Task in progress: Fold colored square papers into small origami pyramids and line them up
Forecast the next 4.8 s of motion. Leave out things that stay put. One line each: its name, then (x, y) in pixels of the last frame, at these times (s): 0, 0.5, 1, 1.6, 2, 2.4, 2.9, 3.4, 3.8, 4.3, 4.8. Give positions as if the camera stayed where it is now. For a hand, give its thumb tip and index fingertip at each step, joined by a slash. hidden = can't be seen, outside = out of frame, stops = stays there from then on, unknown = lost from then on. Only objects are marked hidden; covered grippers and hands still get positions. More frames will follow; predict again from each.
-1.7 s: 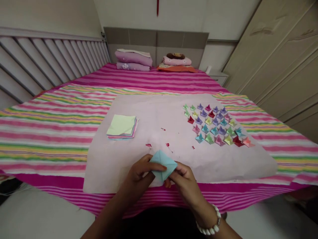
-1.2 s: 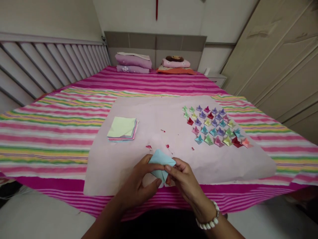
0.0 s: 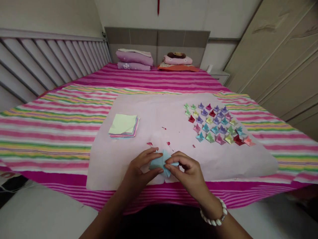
light blue origami paper: (163, 163) (163, 163) (163, 164) (159, 156) (164, 163) (164, 167) (165, 163) (164, 155) (162, 159) stops
left hand: (161, 170)/(161, 155) (162, 169)/(162, 157) (162, 165)/(164, 164) (162, 162)/(162, 159) (160, 160)/(163, 161) (161, 162)/(163, 164) (160, 160)/(162, 160) (162, 161)/(157, 149) (160, 160)/(162, 158) (159, 159)/(159, 160) (158, 159)/(156, 165)
right hand: (166, 165)/(166, 165) (166, 166)/(165, 159) (164, 165)/(164, 167) (166, 157)/(164, 158) (166, 154)/(166, 163) (166, 155)/(165, 162) (166, 160)/(165, 158) (167, 160)/(166, 161) (164, 159)/(164, 163) (165, 157)/(162, 158) (164, 158)/(159, 159)

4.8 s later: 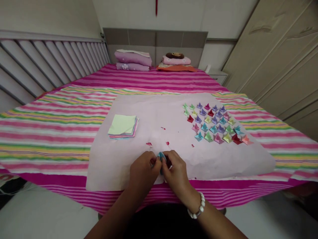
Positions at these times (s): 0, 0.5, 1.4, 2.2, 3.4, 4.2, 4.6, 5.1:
left hand: (157, 159)/(155, 165) (153, 158)/(153, 163) (160, 162)/(161, 161) (158, 162)/(160, 160) (159, 157)/(156, 157) (159, 160)/(160, 156) (158, 160)/(156, 150) (157, 158)/(154, 146)
right hand: (163, 158)/(159, 158) (164, 158)/(159, 157) (166, 157)/(163, 154) (165, 156)/(163, 150) (165, 156)/(163, 150) (164, 157)/(160, 148) stops

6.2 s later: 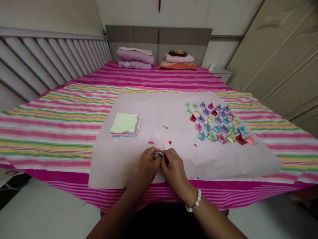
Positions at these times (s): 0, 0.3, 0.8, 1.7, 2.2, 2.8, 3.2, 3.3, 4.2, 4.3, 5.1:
light blue origami paper: (159, 155) (158, 155) (162, 153) (163, 158) (164, 157) (159, 157) (157, 159) (153, 153) (161, 156) (163, 158) (163, 165)
left hand: (158, 156)/(161, 153) (157, 156)/(161, 153) (157, 157)/(161, 148) (164, 163)/(157, 151) (159, 160)/(156, 152) (155, 159)/(159, 150) (159, 155)/(163, 155) (159, 156)/(163, 156) (160, 160)/(160, 147) (161, 163)/(162, 153) (165, 159)/(165, 160)
right hand: (165, 158)/(158, 154) (165, 159)/(158, 154) (163, 155)/(159, 155) (166, 156)/(163, 147) (166, 157)/(164, 151) (160, 159)/(155, 151) (161, 166)/(158, 148) (164, 169)/(155, 152) (166, 161)/(167, 162) (167, 161)/(168, 159) (165, 159)/(167, 163)

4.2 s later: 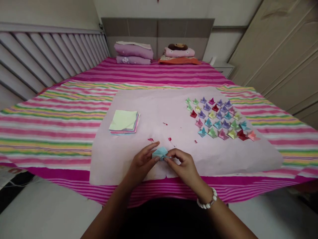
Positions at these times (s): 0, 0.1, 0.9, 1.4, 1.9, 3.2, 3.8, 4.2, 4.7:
light blue origami paper: (160, 153) (163, 155) (163, 162) (162, 157) (164, 153) (163, 158) (163, 156) stops
left hand: (159, 157)/(159, 144) (160, 160)/(161, 150) (165, 156)/(164, 157) (163, 150)/(163, 154) (161, 157)/(156, 152) (162, 158)/(162, 157) (163, 159)/(163, 158) (160, 158)/(164, 153) (162, 162)/(160, 156)
right hand: (166, 158)/(166, 159) (166, 157)/(167, 156) (165, 156)/(167, 159) (157, 163)/(160, 164) (161, 160)/(164, 161) (167, 160)/(167, 156) (168, 160)/(167, 154) (167, 157)/(169, 144) (168, 158)/(169, 154)

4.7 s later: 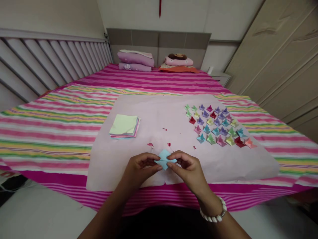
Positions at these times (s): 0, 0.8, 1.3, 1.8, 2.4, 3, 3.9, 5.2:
left hand: (162, 167)/(160, 161) (159, 161)/(161, 157) (159, 162)/(162, 159) (159, 161)/(162, 158) (163, 161)/(160, 165) (163, 167)/(163, 154) (161, 163)/(161, 156) (159, 157)/(161, 150)
right hand: (168, 163)/(168, 159) (169, 163)/(169, 158) (167, 163)/(168, 158) (168, 162)/(164, 158) (166, 161)/(171, 163) (170, 154)/(172, 158) (167, 162)/(168, 152) (166, 161)/(167, 161)

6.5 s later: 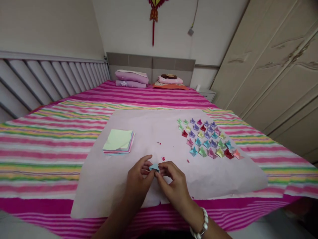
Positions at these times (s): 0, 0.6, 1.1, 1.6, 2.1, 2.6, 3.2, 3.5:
light blue origami paper: (155, 168) (157, 166) (160, 164) (157, 168) (159, 167) (159, 170) stops
left hand: (153, 169)/(152, 157) (157, 173)/(159, 163) (157, 165)/(156, 166) (158, 161)/(156, 170) (158, 167)/(151, 163) (161, 176)/(156, 169) (159, 172)/(160, 169) (156, 170)/(160, 171)
right hand: (159, 172)/(157, 167) (162, 163)/(159, 162) (156, 170)/(157, 172) (154, 172)/(156, 181) (160, 173)/(160, 164) (162, 174)/(164, 168) (161, 172)/(162, 170) (162, 173)/(163, 171)

